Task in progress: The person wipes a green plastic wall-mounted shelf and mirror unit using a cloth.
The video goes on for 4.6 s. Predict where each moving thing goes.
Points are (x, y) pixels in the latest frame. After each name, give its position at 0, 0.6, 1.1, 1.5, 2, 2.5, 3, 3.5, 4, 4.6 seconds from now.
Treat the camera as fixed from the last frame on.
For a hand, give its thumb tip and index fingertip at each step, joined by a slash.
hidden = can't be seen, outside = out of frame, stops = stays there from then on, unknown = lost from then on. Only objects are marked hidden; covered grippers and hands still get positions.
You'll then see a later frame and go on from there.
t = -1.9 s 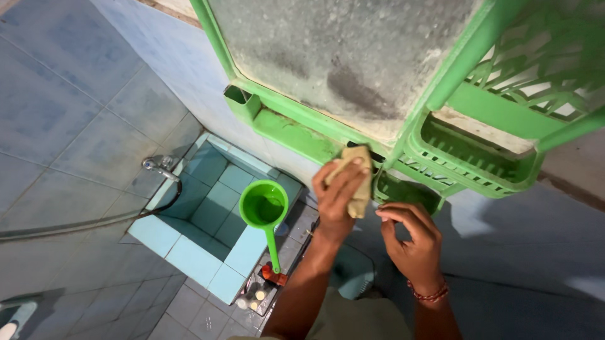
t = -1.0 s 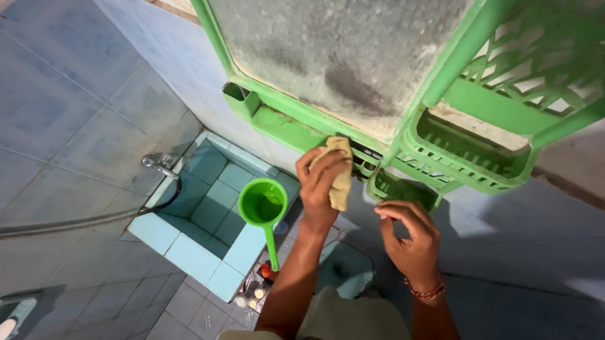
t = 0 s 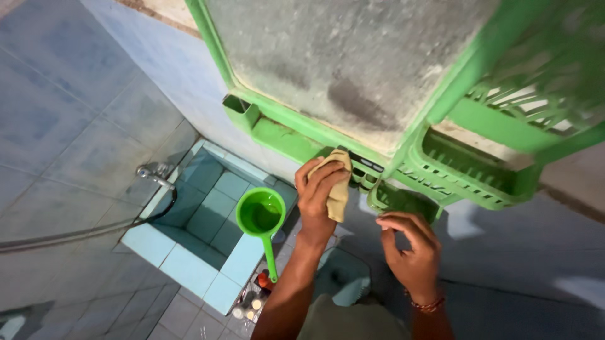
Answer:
tan cleaning cloth: (337, 182) (339, 186) (351, 198) (356, 203) (356, 208) (346, 201) (345, 197) (362, 218) (353, 212) (420, 221)
left hand: (345, 185)/(345, 171) (347, 192)/(348, 175) (353, 204)/(362, 193) (355, 203)/(369, 197) (361, 212)/(373, 207) (343, 207)/(359, 198) (351, 206)/(360, 195) (371, 224)/(376, 211) (363, 208)/(338, 199) (432, 225)/(444, 215)
right hand: (385, 224)/(382, 217) (381, 224)/(379, 216) (382, 224)/(380, 219) (384, 222)/(380, 215) (382, 221)/(379, 213) (382, 224)/(379, 215) (379, 225)/(377, 217) (379, 225)/(380, 218) (371, 253)/(411, 220) (473, 232)/(494, 214)

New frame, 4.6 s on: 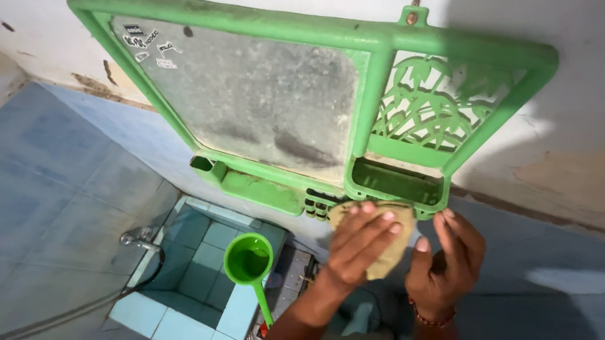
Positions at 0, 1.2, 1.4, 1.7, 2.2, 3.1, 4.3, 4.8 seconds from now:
tan cleaning cloth: (380, 234) (390, 236) (413, 243) (434, 259) (496, 256) (456, 211) (444, 233) (444, 230)
left hand: (391, 235)/(397, 225) (403, 237)/(406, 228) (426, 253)/(437, 243) (445, 283)/(436, 272) (464, 303)/(477, 279) (420, 257)/(399, 206) (412, 248)/(393, 214) (408, 247)/(389, 213)
right hand: (424, 236)/(438, 216) (474, 258)/(466, 220) (463, 258)/(460, 221) (433, 300)/(465, 220) (463, 270)/(458, 239) (449, 209)/(458, 186) (434, 231)/(446, 207) (431, 224)/(446, 201)

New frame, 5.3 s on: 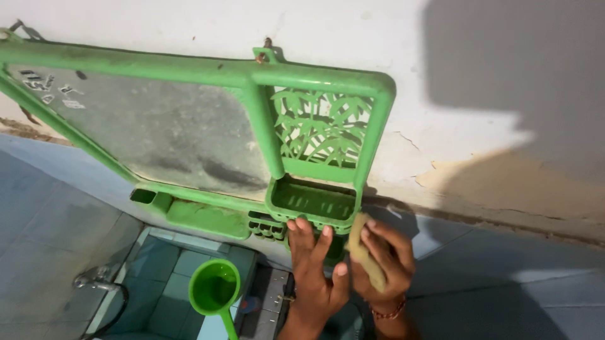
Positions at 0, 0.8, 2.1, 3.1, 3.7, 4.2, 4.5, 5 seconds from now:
tan cleaning cloth: (365, 251) (354, 247) (315, 245) (273, 245) (271, 209) (277, 225) (279, 216) (315, 251)
left hand: (343, 261)/(328, 227) (316, 263)/(293, 220) (278, 282)/(290, 222) (296, 264)/(269, 226) (282, 214)/(259, 198) (287, 230)/(268, 220) (291, 223)/(273, 213) (337, 253)/(321, 248)
right hand: (353, 248)/(365, 226) (344, 239)/(363, 228) (303, 241)/(311, 232) (272, 250)/(271, 229) (331, 227)/(332, 227) (327, 220)/(328, 228) (326, 229)/(330, 235) (346, 251)/(341, 253)

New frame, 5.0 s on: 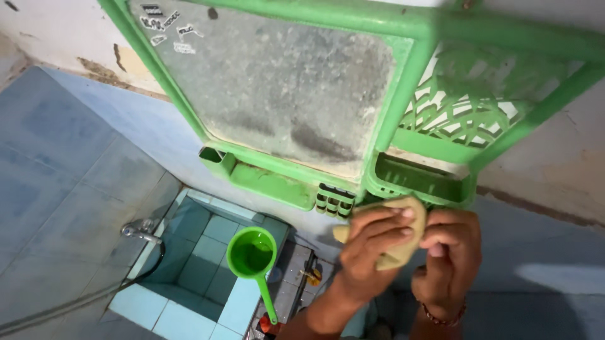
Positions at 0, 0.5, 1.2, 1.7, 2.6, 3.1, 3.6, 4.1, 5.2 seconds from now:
tan cleaning cloth: (394, 231) (389, 251) (563, 254) (513, 174) (483, 180) (489, 164) (512, 153) (480, 174) (462, 194)
left hand: (417, 238)/(408, 229) (396, 256)/(380, 239) (456, 263)/(454, 243) (444, 181)/(457, 146) (414, 189)/(429, 173) (406, 194)/(427, 178) (413, 205)/(425, 183) (427, 234)/(422, 185) (395, 249)/(391, 214)
right hand: (435, 236)/(427, 237) (388, 307)/(418, 238) (565, 232)/(595, 204) (476, 166)/(530, 124) (478, 191)/(503, 157) (470, 153)/(516, 137) (499, 149)/(529, 129) (466, 177)/(489, 157) (445, 184)/(460, 171)

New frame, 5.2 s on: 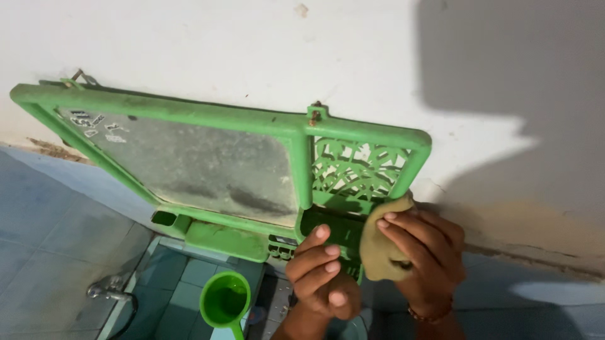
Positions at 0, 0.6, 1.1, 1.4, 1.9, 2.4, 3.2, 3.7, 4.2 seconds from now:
tan cleaning cloth: (386, 241) (395, 194) (370, 191) (386, 166) (383, 185) (372, 207) (359, 196) (358, 156) (348, 169)
left hand: (335, 296)/(330, 264) (354, 248)/(332, 224) (354, 242)/(334, 208) (357, 245)/(326, 212) (358, 247)/(333, 212) (351, 252)/(333, 218) (342, 244)/(327, 221) (330, 242)/(298, 223) (333, 243)/(285, 232)
right hand: (374, 231)/(381, 222) (393, 220)/(388, 201) (382, 230)/(364, 213) (399, 216)/(383, 178) (397, 241)/(386, 210) (385, 258)/(372, 229) (374, 233)/(358, 217) (364, 195)/(340, 177) (367, 212)/(344, 193)

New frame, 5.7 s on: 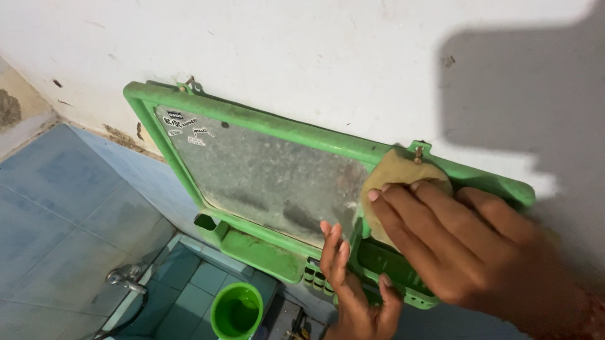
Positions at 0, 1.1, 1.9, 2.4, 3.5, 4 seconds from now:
tan cleaning cloth: (399, 187) (433, 196) (443, 184) (469, 242) (387, 278) (397, 292)
left hand: (380, 277)/(341, 243) (370, 278)/(351, 240) (370, 282)/(361, 237) (370, 277)/(358, 232) (399, 282)/(332, 251) (406, 272)/(344, 246)
right hand: (410, 224)/(382, 207) (427, 224)/(416, 185) (422, 204)/(410, 182) (455, 256)/(457, 230) (415, 293)/(371, 268) (433, 315)/(392, 289)

